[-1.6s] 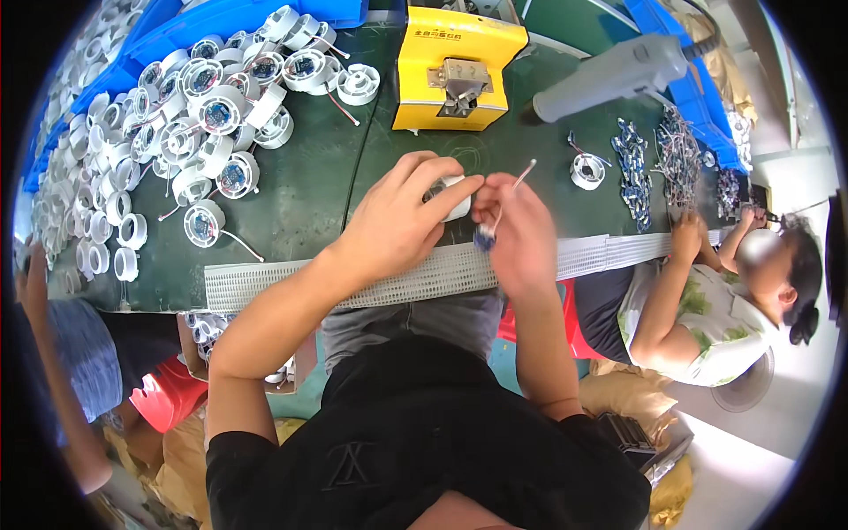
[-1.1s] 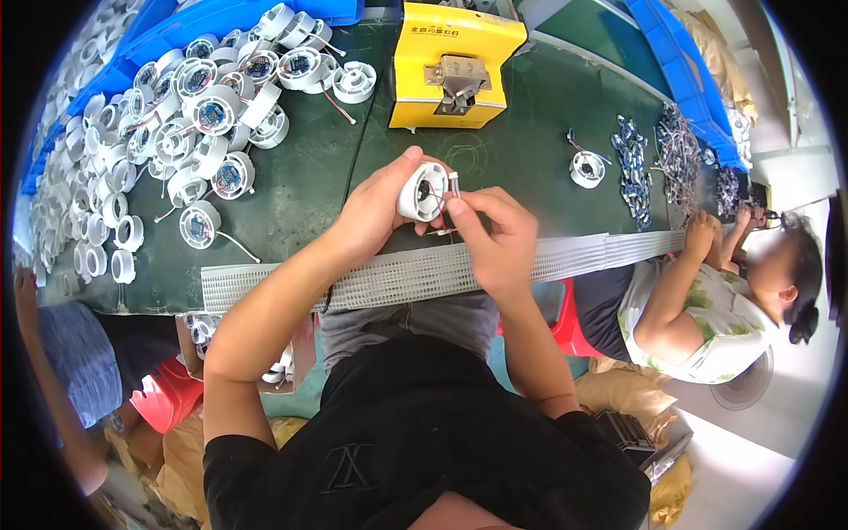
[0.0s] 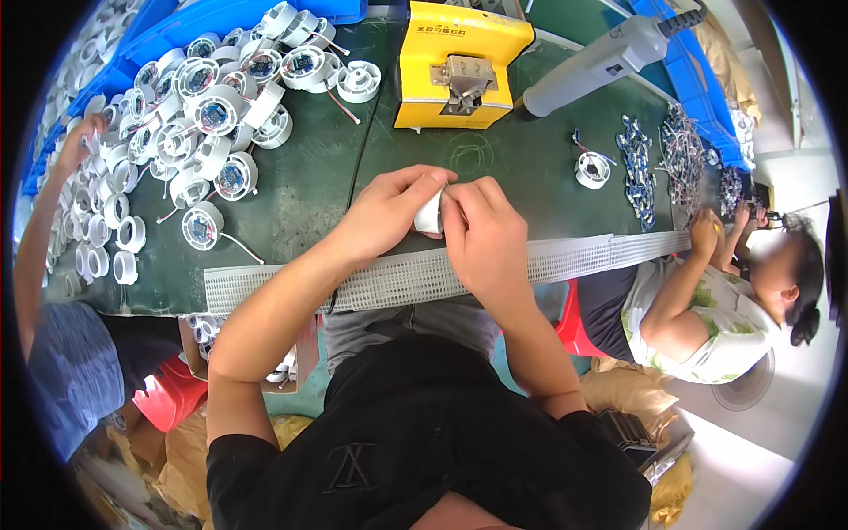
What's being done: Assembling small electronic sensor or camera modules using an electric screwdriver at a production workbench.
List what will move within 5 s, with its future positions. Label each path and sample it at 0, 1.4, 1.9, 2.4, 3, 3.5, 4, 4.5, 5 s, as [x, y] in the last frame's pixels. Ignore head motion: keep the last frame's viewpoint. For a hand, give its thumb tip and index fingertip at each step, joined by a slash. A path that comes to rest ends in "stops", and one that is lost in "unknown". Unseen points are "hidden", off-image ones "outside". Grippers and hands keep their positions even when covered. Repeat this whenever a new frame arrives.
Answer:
grey electric screwdriver: [596, 66] [596, 66] [642, 53] [590, 38] [556, 111] [554, 119] [584, 40] stops
white round module with wire: [431, 211] [439, 191] [426, 189] [426, 178] [428, 180] [432, 177] hidden hidden hidden
white round module with wire: [592, 170] [592, 170] [592, 170] [592, 170] [592, 170] [592, 170] [583, 174] [483, 228] [460, 211]
left hand: [438, 174]/[454, 180] [445, 188]/[454, 161] [440, 186]/[447, 164] [429, 172]/[438, 151] [432, 174]/[442, 156] [435, 169]/[443, 154] [370, 145]/[351, 78] [469, 253]/[503, 217] [464, 234]/[486, 174]
right hand: [449, 202]/[453, 188] [469, 163]/[484, 138] [584, 17]/[601, 5] [514, 24]/[534, 14] [477, 107]/[485, 93] [445, 132]/[471, 102] [570, 178]/[596, 155] [484, 218]/[487, 190] [508, 208]/[504, 189]

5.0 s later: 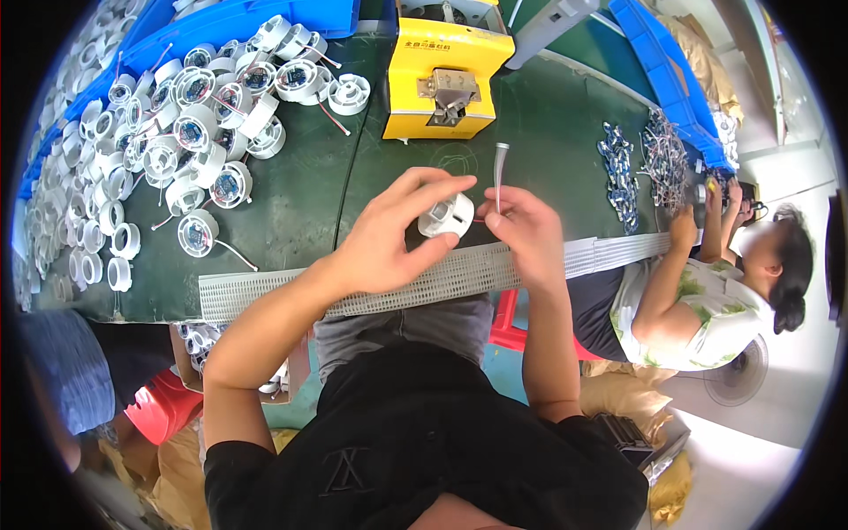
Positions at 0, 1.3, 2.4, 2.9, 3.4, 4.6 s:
grey electric screwdriver: [546, 26] [546, 26] [546, 26] [564, 35] [559, 129] [554, 51]
white round module with wire: [447, 216] [430, 200] [425, 208] [417, 204] [414, 193] hidden
left hand: [451, 238]/[470, 181] [416, 179]/[437, 173] [434, 205]/[438, 188] [421, 196]/[421, 183] [418, 185]/[427, 169] [400, 179]/[388, 126]
right hand: [492, 213]/[489, 195] [464, 217]/[453, 207] [521, 87]/[573, 68] [481, 36]/[532, 12] [465, 131]/[516, 91] [505, 193]/[534, 152]

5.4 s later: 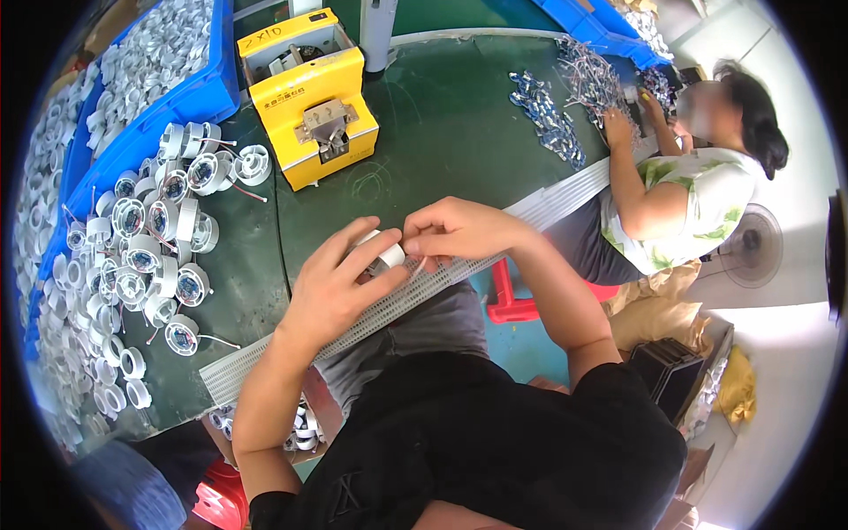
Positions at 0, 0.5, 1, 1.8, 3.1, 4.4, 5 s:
grey electric screwdriver: [378, 29] [378, 29] [378, 29] [378, 29] [378, 29] [420, 67] [422, 121]
white round module with wire: [380, 253] [360, 244] [355, 241] [355, 234] [354, 235] [345, 223] [345, 225]
left hand: [383, 283]/[401, 270] [336, 221]/[365, 211] [331, 213]/[368, 208] [334, 220]/[358, 196] [352, 235]/[350, 208] [342, 220]/[343, 204] [345, 222]/[344, 207]
right hand: [413, 250]/[413, 256] [407, 244]/[401, 242] [384, 250]/[391, 247] [379, 240]/[371, 225] [367, 84]/[401, 43] [335, 111]/[356, 62] [335, 177]/[348, 128]

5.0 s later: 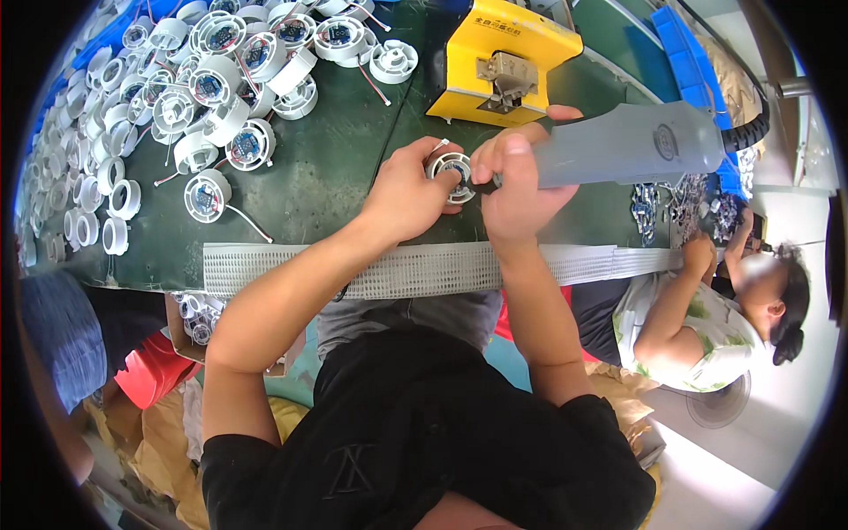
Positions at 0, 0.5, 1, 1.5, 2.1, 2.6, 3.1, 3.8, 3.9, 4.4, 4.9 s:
grey electric screwdriver: [612, 148] [641, 73] [641, 73] [641, 73] [641, 73] [641, 73] [641, 73] [641, 73] [631, 82] [644, 64] [622, 156]
white round module with wire: [452, 178] [361, 129] [243, 79] stops
white round module with wire: hidden [634, 193] [568, 189] [473, 223] [457, 198] [467, 212] [464, 194] [464, 212] [459, 200] [447, 183] [450, 182]
left hand: [456, 175]/[457, 159] [326, 86]/[310, 30] [479, 199]/[482, 171] [466, 228]/[493, 175] [455, 159]/[481, 177] [470, 174]/[489, 182] [450, 176]/[491, 158] [474, 211]/[478, 183] [466, 199]/[471, 180] [451, 175]/[454, 161] [453, 173]/[458, 164]
right hand: [509, 138]/[544, 102] [552, 183]/[581, 139] [546, 200]/[571, 149] [504, 207]/[491, 179] [478, 226]/[486, 231] [474, 215]/[487, 211] [481, 201]/[479, 180] [543, 137]/[573, 117] [565, 83]/[599, 67] [564, 37]/[589, 26] [532, 136]/[559, 100]

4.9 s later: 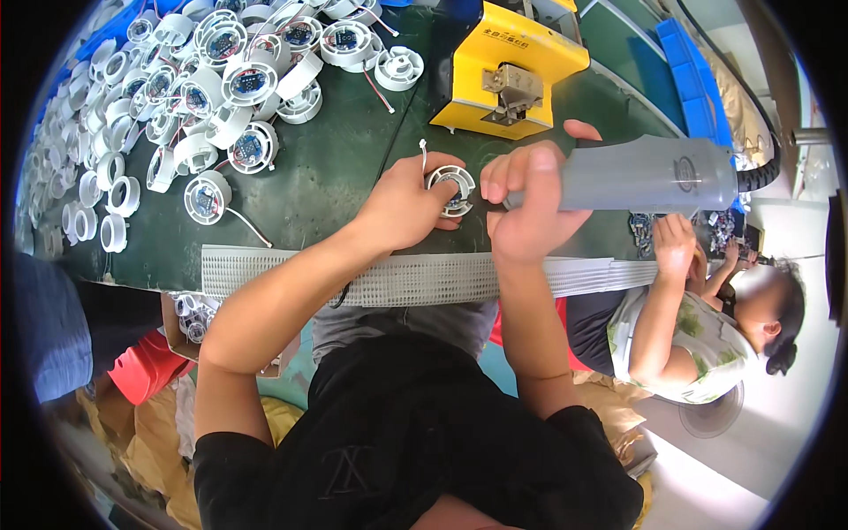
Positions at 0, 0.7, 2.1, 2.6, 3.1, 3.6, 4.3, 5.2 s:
grey electric screwdriver: [625, 175] [610, 169] [646, 114] [646, 114] [646, 114] [646, 114] [646, 114] [652, 160]
white round module with wire: [450, 191] [452, 189] outside stops
white round module with wire: hidden hidden [477, 238] [469, 208] [475, 197] [481, 206] [471, 206] [458, 183]
left hand: [454, 182]/[459, 173] [455, 182]/[460, 173] [478, 241]/[498, 222] [461, 157]/[477, 190] [463, 164]/[485, 172] [468, 187]/[497, 176] [467, 204]/[485, 182] [458, 182]/[466, 161]
right hand: [537, 151]/[564, 115] [522, 148]/[549, 119] [505, 233]/[495, 221] [485, 225]/[497, 236] [505, 224]/[514, 214] [484, 219]/[489, 196] [578, 120]/[623, 100] [602, 134]/[604, 95]

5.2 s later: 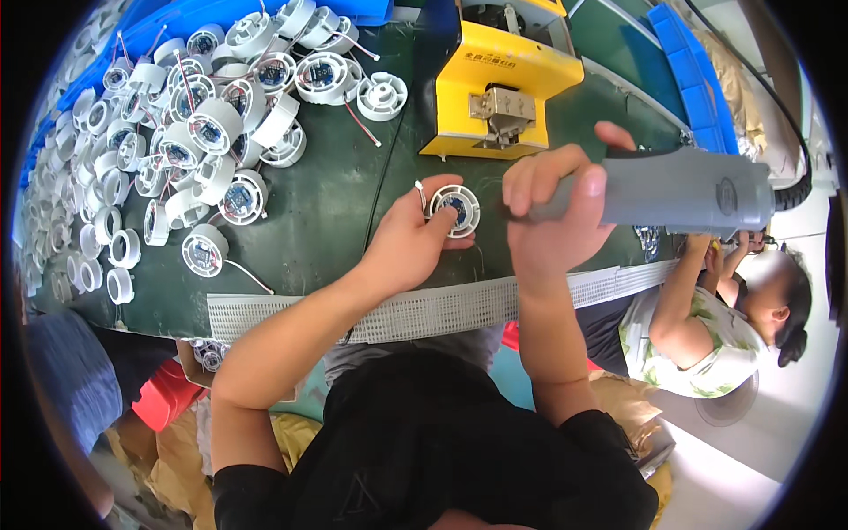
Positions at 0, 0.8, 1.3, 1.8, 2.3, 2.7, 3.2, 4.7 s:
grey electric screwdriver: [652, 193] [629, 217] [631, 239] [631, 176] [572, 190] [575, 118] [528, 114] [646, 94]
white round module with wire: [453, 212] [453, 211] [447, 209] [250, 93] hidden hidden hidden hidden
white round module with wire: hidden hidden hidden hidden hidden hidden [659, 207] [479, 245]
white round ribbed module: [382, 97] [382, 97] [382, 97] [382, 97] [361, 94] [304, 78] hidden [350, 105]
left hand: [453, 211]/[460, 186] [452, 207]/[457, 190] [435, 219]/[445, 178] [337, 177]/[333, 122] [361, 121]/[352, 74] [313, 93]/[286, 67] [330, 56]/[318, 22] [486, 268]/[509, 219]
right hand: [597, 171]/[599, 118] [542, 198]/[561, 151] [543, 283]/[550, 185] [560, 232]/[562, 165] [493, 203]/[509, 158] [517, 136]/[522, 110] [466, 156]/[480, 120] [541, 273]/[547, 200]

